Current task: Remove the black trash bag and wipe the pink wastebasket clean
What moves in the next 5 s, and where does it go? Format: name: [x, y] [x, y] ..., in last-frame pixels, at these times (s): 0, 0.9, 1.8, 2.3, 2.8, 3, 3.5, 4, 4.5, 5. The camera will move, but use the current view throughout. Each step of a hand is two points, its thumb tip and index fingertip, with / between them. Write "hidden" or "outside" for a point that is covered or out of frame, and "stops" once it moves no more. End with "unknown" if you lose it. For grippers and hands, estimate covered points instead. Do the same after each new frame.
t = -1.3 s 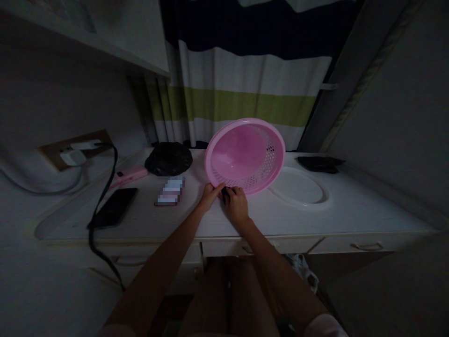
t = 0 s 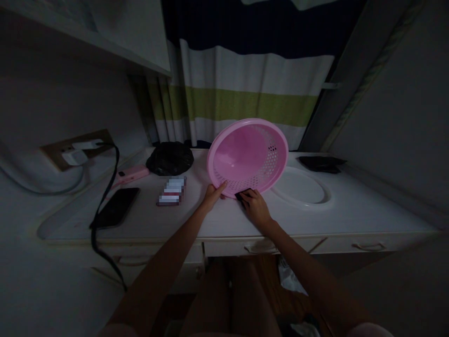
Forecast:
small dark wiping cloth: [241, 196] [250, 194] [249, 195] [233, 195] [245, 193] [242, 193] [229, 194] [245, 193] stops
left hand: [228, 182]/[228, 186] [228, 183]/[229, 187] [228, 186]/[226, 189] [221, 180]/[219, 180] [223, 182]/[221, 178] stops
right hand: [243, 200]/[237, 195] [252, 198]/[249, 194] [252, 197]/[249, 194] [237, 197]/[233, 195] [248, 195]/[245, 192] [246, 196]/[242, 192] [232, 195]/[229, 190] [249, 194]/[245, 193] [245, 196]/[240, 191] [247, 195]/[242, 190]

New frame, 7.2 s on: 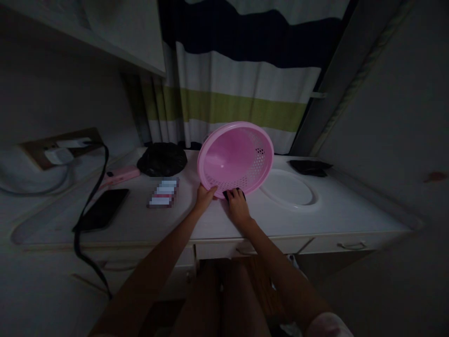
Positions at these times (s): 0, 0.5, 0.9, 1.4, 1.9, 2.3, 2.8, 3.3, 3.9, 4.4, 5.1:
small dark wiping cloth: [228, 195] [238, 197] [233, 195] [226, 197] [244, 192] [241, 192] [227, 194] [236, 194] [235, 194] [238, 192] [246, 191]
right hand: [230, 200]/[227, 192] [241, 198]/[236, 195] [236, 200]/[228, 193] [230, 200]/[223, 195] [246, 194]/[244, 189] [240, 199]/[237, 191] [228, 199]/[224, 195] [236, 198]/[233, 195] [236, 198]/[232, 195] [237, 198]/[235, 192] [247, 197]/[240, 191]

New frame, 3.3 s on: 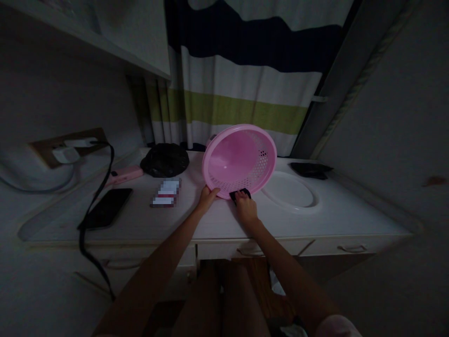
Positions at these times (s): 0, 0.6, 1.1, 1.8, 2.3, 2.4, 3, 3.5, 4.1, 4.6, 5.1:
pink plastic wastebasket: [239, 162] [238, 161] [239, 162] [238, 162] [236, 162] [234, 162] [234, 162] [232, 162] [224, 156] [228, 158] [238, 164]
small dark wiping cloth: [238, 195] [237, 195] [240, 194] [247, 192] [232, 196] [230, 195] [242, 194] [225, 195] [221, 192] [226, 193] [239, 198]
left hand: [220, 189]/[219, 184] [219, 189]/[219, 184] [221, 189]/[221, 185] [219, 188]/[219, 183] [218, 183]/[215, 179] [220, 185]/[215, 180] [213, 185]/[211, 180] [211, 185]/[208, 180] [209, 183]/[208, 178] [211, 184]/[209, 179] [214, 186]/[212, 182]
right hand: [238, 199]/[235, 196] [238, 199]/[234, 196] [239, 199]/[236, 193] [248, 198]/[242, 192] [233, 201]/[228, 195] [230, 201]/[225, 196] [243, 200]/[236, 195] [225, 201]/[220, 197] [220, 198]/[216, 196] [225, 200]/[220, 194] [239, 203]/[234, 198]

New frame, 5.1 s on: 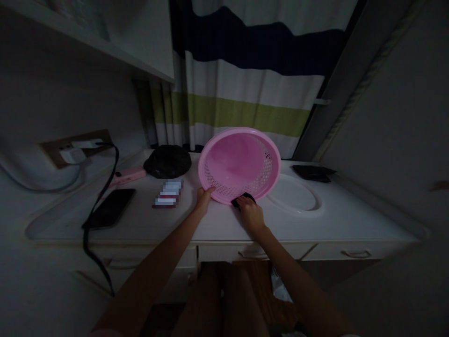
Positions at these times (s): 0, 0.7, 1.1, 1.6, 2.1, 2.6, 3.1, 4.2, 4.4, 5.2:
small dark wiping cloth: [241, 199] [239, 200] [228, 199] [242, 200] [226, 198] [239, 200] [227, 199] stops
left hand: [215, 188]/[213, 183] [217, 187]/[216, 184] [217, 187]/[216, 185] [218, 185]/[217, 184] [219, 185]/[217, 184] [217, 185]/[216, 182] [215, 183]/[212, 180] [216, 188]/[212, 182] [214, 188]/[210, 181] [218, 189]/[206, 177]
right hand: [240, 205]/[235, 200] [239, 205]/[234, 199] [228, 203]/[224, 200] [243, 206]/[238, 200] [227, 202]/[222, 198] [239, 204]/[234, 199] [227, 203]/[223, 198] [227, 204]/[226, 198] [224, 206]/[223, 195] [222, 204]/[221, 195]

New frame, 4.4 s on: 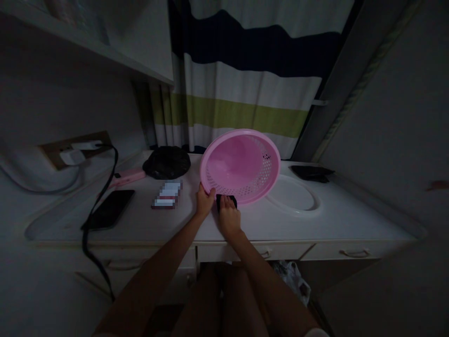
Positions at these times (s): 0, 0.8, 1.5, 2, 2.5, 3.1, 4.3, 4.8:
small dark wiping cloth: [225, 200] [226, 199] [241, 200] [235, 200] [248, 198] [258, 194] [243, 200] [243, 200]
right hand: [222, 207]/[222, 196] [221, 204]/[220, 196] [241, 204]/[235, 199] [236, 205]/[231, 199] [247, 203]/[243, 198] [258, 200]/[251, 194] [244, 205]/[238, 200] [243, 207]/[238, 201]

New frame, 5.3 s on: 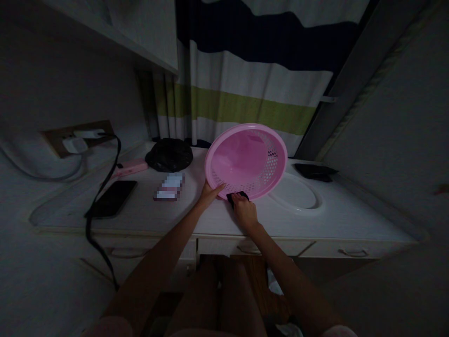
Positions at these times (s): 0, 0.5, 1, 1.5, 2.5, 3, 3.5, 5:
small dark wiping cloth: [235, 197] [252, 195] [239, 197] [242, 197] [238, 195] [255, 195] [236, 196] [252, 195]
left hand: [227, 185]/[219, 176] [222, 187]/[220, 182] [229, 187]/[225, 180] [224, 183]/[219, 178] [228, 187]/[222, 186] stops
right hand: [236, 201]/[232, 196] [253, 203]/[247, 195] [239, 201]/[234, 195] [243, 201]/[237, 195] [238, 198]/[235, 196] [255, 199]/[251, 196] [232, 199]/[231, 194] [253, 201]/[247, 194]

